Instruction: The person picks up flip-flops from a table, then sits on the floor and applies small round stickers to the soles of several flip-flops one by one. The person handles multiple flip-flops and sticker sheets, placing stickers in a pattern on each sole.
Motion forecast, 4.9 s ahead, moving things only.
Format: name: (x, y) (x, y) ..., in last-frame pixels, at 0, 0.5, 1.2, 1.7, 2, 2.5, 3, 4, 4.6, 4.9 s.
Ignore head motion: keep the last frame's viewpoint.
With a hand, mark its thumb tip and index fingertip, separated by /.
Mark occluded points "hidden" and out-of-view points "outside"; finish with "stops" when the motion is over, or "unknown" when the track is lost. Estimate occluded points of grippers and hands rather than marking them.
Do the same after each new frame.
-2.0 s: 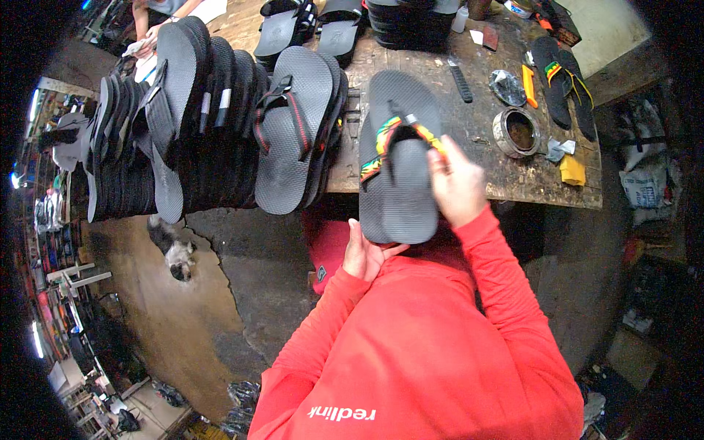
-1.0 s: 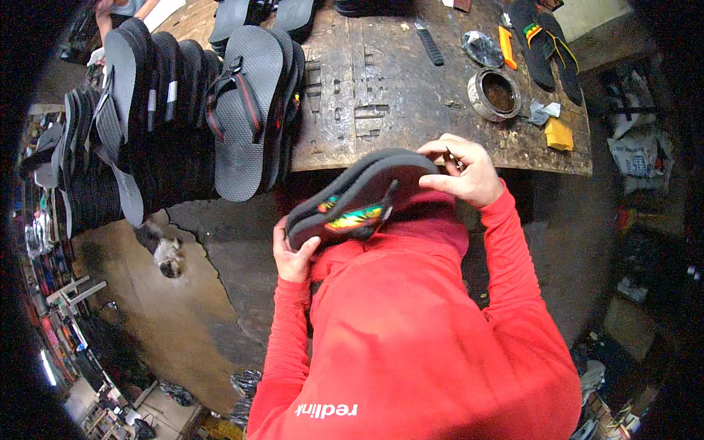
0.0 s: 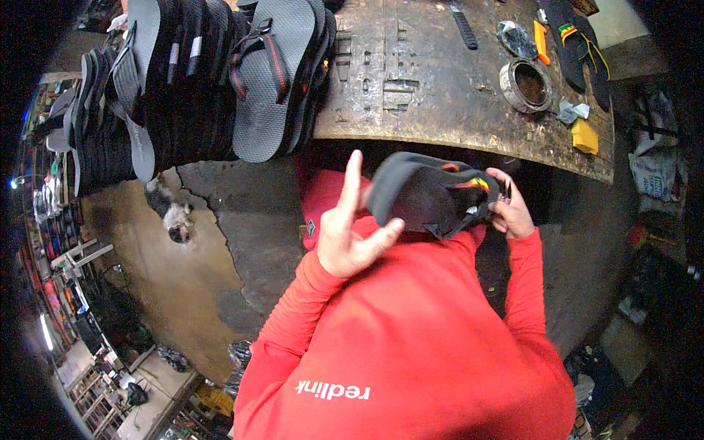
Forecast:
pair of black flip-flops with zigzag rasta straps: (431, 196) (451, 216) (436, 159) (126, 218) (115, 175) (167, 81) (165, 101) hidden hidden hidden
black flip-flop with green-yellow strap (left foot): (567, 44) (567, 44) (567, 44) (567, 44) (567, 44) (567, 44) (567, 44) (560, 40) (606, 74) (405, 84)
black flip-flop with green-yellow strap (right foot): (594, 60) (594, 60) (594, 60) (594, 60) (594, 60) (594, 60) (594, 60) (593, 57) (638, 111) (475, 88)
small thread snips: (506, 191) (516, 184) (588, 138) hidden hidden hidden hidden hidden (628, 96) (433, 92)
left hand: (397, 225)/(351, 153) (423, 269)/(380, 166) (347, 208)/(328, 164) (146, 273)/(134, 266) (134, 230)/(118, 230) (152, 121)/(157, 114) (147, 159)/(172, 157) (277, 249)/(276, 244) (315, 198)/(316, 180) (408, 164)/(355, 116)
right hand: (492, 203)/(490, 171) (494, 192)/(492, 168) (579, 136)/(574, 91) (370, 41)/(336, 8) (156, 74)/(148, 50) (174, 71)/(159, 47) (196, 78)/(177, 28) (567, 40)/(581, 46) (634, 86)/(638, 99) (430, 94)/(441, 79)

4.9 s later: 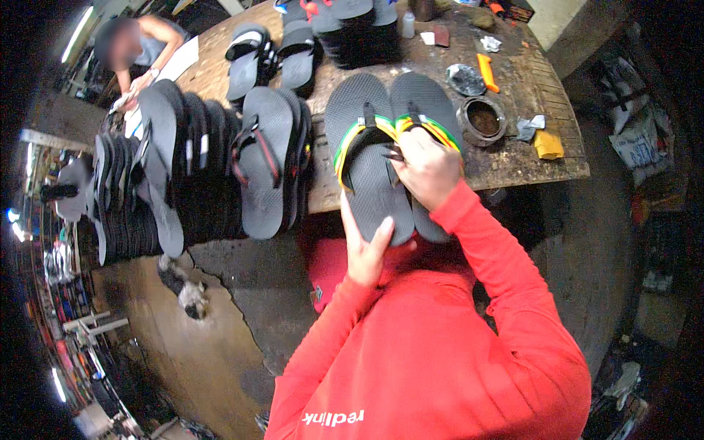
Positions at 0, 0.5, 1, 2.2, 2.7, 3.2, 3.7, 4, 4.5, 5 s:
black flip-flop with green-yellow strap (left foot): (368, 157) (364, 166) (363, 174) (361, 180) (361, 183) (361, 183) (361, 184) (360, 185) (360, 185) (358, 199)
black flip-flop with green-yellow strap (right foot): (428, 143) (412, 147) stops
small thread snips: (396, 155) (424, 251) (436, 239) (415, 229) (409, 228) (404, 224) (405, 227) (403, 227) (399, 225) (411, 227)
left hand: (387, 221)/(339, 189) (382, 190)/(354, 161) (373, 182)/(367, 168) (370, 191)/(368, 179) (370, 194)/(368, 182) (372, 194)/(367, 182) (374, 195)/(367, 181) (372, 199)/(367, 185) (372, 198)/(367, 183) (369, 218)/(366, 201)
right hand: (395, 157)/(400, 142) (419, 261)/(411, 244) (432, 242)/(432, 235) (407, 226)/(408, 218) (401, 220)/(403, 216) (396, 216)/(400, 211) (397, 221)/(401, 215) (396, 222)/(400, 215) (395, 221)/(399, 215) (405, 219)/(407, 214)

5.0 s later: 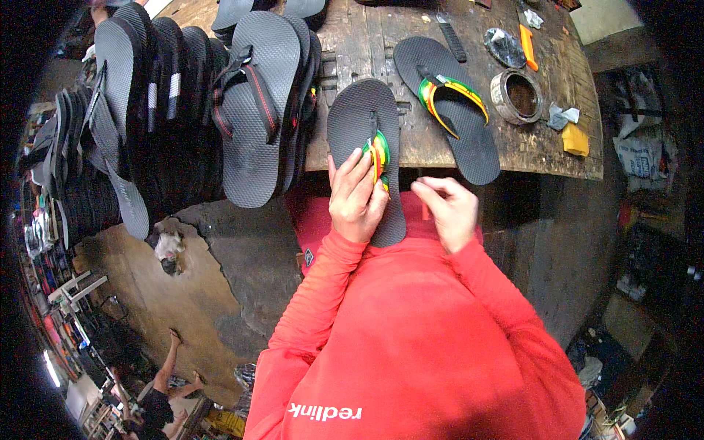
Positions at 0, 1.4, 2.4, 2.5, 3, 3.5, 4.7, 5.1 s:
black flip-flop with green-yellow strap (left foot): (367, 159) (347, 130) stops
black flip-flop with green-yellow strap (right foot): (449, 108) (425, 167) (425, 171) (426, 170) (425, 168) (424, 165) (424, 137) (435, 120)
small thread snips: (424, 198) (457, 114) (436, 126) (435, 128) (444, 120) (440, 113) (523, 129) (482, 191)
left hand: (377, 182)/(378, 164) (425, 210)/(440, 193) (429, 212)/(445, 195) (428, 213)/(444, 194) (425, 213)/(441, 193) (421, 212)/(438, 193) (434, 145)/(434, 136) (452, 125)/(443, 121)
right hand: (418, 188)/(420, 181) (472, 117)/(465, 102) (450, 132)/(441, 123) (450, 133)/(441, 124) (458, 123)/(452, 114) (452, 118)/(445, 106) (522, 141)/(518, 127) (478, 198)/(481, 186)

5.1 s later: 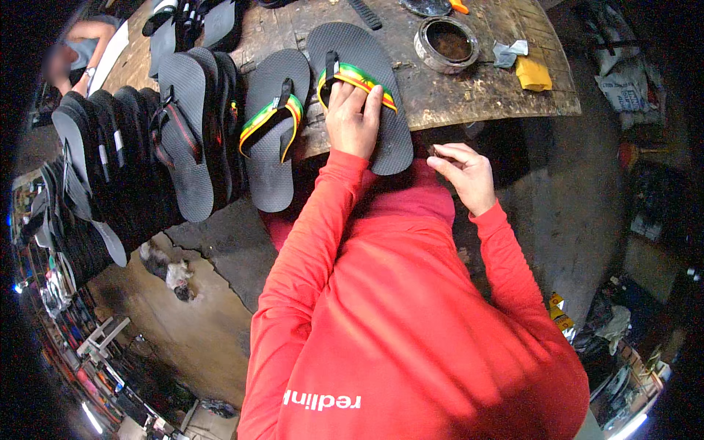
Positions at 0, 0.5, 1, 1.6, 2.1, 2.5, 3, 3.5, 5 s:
black flip-flop with green-yellow strap (left foot): (274, 129) (274, 126) (308, 111) (311, 111) (298, 107) (343, 149) (324, 160) (381, 196) (360, 173)
black flip-flop with green-yellow strap (right foot): (361, 95) (361, 98) (370, 92) (382, 77) (310, 98) (356, 168) (339, 196) (359, 174) (386, 187)
small thread snips: (436, 153) (409, 169) (405, 87) hidden hidden hidden (425, 147) (448, 131) hidden
left hand: (379, 94)/(371, 93) (281, 204)/(274, 190) (337, 183)/(291, 161) (279, 201)/(293, 190) (325, 185)/(293, 170) (298, 231)/(279, 206) (292, 224)/(273, 201) (275, 201)/(300, 190) (331, 243)/(235, 177)
right hand: (432, 162)/(434, 148) (425, 177)/(419, 161) (393, 95)/(409, 69) (406, 67)/(408, 45) (385, 99)/(389, 74) (432, 116)/(413, 63) (407, 199)/(376, 115) (427, 127)/(421, 120) (451, 153)/(445, 139)

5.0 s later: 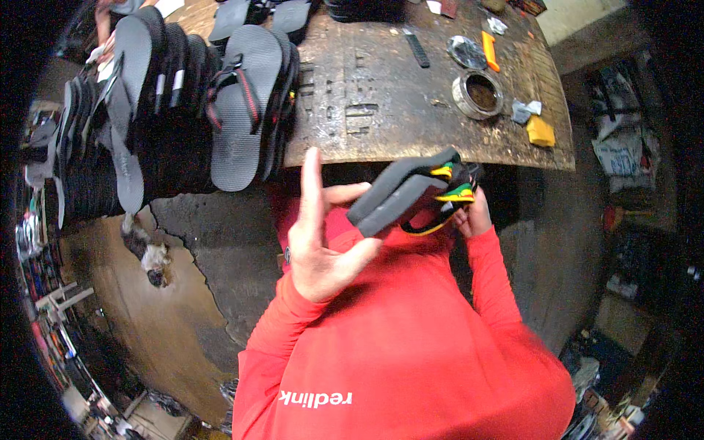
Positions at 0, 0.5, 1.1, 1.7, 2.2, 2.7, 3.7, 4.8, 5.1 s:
black flip-flop with green-yellow strap (left foot): (394, 185) (391, 127) (113, 192) (97, 147) (118, 138) (111, 147) hidden hidden hidden
black flip-flop with green-yellow strap (right foot): (416, 200) (401, 145) (72, 217) (72, 167) (103, 147) (109, 161) stops
left hand: (374, 234)/(306, 151) (341, 176)/(330, 138) (156, 269)/(140, 242) (104, 167)/(103, 155) (108, 168)/(132, 173) (272, 260)/(278, 266) (299, 231)/(302, 239) stops
right hand: (463, 187)/(458, 175) (465, 131)/(466, 103) (367, 68)/(352, 42) (163, 115)/(146, 91) (143, 122)/(133, 92) (332, 157)/(326, 146) (270, 112)/(263, 105) (256, 195)/(247, 188) (256, 180)/(247, 171)

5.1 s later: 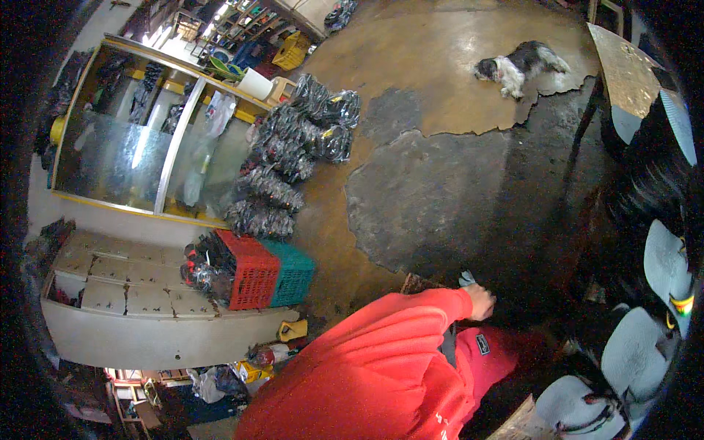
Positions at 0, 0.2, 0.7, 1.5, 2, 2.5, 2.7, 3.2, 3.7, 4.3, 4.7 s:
stack of black slides with white-striped strap: hidden hidden outside outside (545, 438) stops
stack of black slides with plain strap: hidden hidden hidden hidden hidden hidden hidden hidden (637, 395) hidden outside
left hand: (489, 311)/(484, 303) (492, 308)/(487, 300) (488, 295)/(484, 285) (491, 285)/(494, 277) outside (575, 425)/(573, 428) (577, 423)/(573, 428) unknown
right hand: (553, 329)/(566, 318) (564, 364)/(579, 354) outside outside (531, 425)/(538, 426) (527, 428)/outside outside outside outside outside outside

